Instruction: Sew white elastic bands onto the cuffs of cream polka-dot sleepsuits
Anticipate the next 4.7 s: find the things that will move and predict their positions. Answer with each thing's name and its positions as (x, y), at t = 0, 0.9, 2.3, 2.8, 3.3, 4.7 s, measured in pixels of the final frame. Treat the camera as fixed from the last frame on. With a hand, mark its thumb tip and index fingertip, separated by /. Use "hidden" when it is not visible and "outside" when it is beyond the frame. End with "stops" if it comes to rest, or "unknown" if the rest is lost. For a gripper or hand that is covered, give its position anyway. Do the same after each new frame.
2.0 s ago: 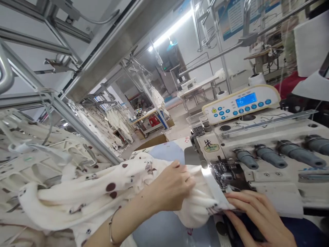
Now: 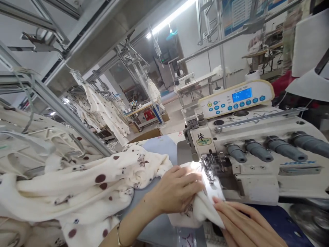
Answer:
white elastic band: (214, 192) (217, 198) (213, 191) (217, 198) (215, 195) (214, 195)
left hand: (197, 191)/(201, 187) (193, 226)/(210, 208) (192, 178)/(190, 181) (203, 238)/(208, 213) (194, 197)/(200, 190) (196, 198)/(199, 198)

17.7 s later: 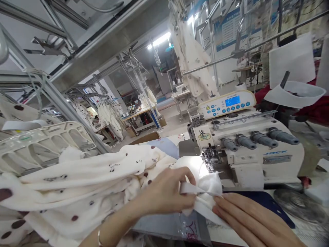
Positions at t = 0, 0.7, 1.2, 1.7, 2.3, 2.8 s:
cream polka-dot sleepsuit: (98, 187) (122, 174) (130, 169) (123, 174) (130, 164) (115, 171)
white elastic band: (202, 200) (209, 172) (209, 172) (211, 182) (211, 173) (205, 165)
left hand: (194, 201)/(197, 188) (203, 163)/(203, 167) (202, 163)/(191, 161) (202, 165)/(190, 164) (200, 159)/(193, 158) (193, 166)/(195, 156)
right hand: (241, 234)/(217, 215) (231, 203)/(211, 186) (236, 209)/(216, 189) (232, 206)/(219, 188) (227, 185)/(220, 183) (220, 186)/(216, 176)

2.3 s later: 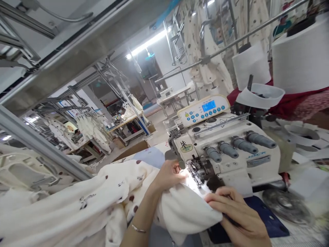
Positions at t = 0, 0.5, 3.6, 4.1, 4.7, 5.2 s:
cream polka-dot sleepsuit: (100, 202) (74, 223) (82, 220) (70, 238) (74, 225) (70, 242)
white elastic band: (199, 191) (192, 182) (193, 184) (210, 211) (196, 186) (207, 203)
left hand: (187, 174)/(179, 174) (180, 185)/(181, 172) (181, 184)/(186, 187) (192, 224)/(201, 210) (183, 188)/(184, 191) (200, 243)/(197, 210)
right hand: (218, 206)/(210, 207) (212, 207)/(205, 196) (211, 207)/(204, 203) unknown

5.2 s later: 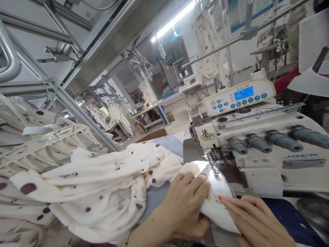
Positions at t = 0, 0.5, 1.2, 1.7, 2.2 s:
white elastic band: (221, 188) (219, 184) (213, 177) (217, 181) (221, 189)
left hand: (207, 214)/(209, 191) (203, 207)/(205, 184) (198, 182)/(199, 179) (209, 229)/(211, 214) (203, 196)/(205, 198)

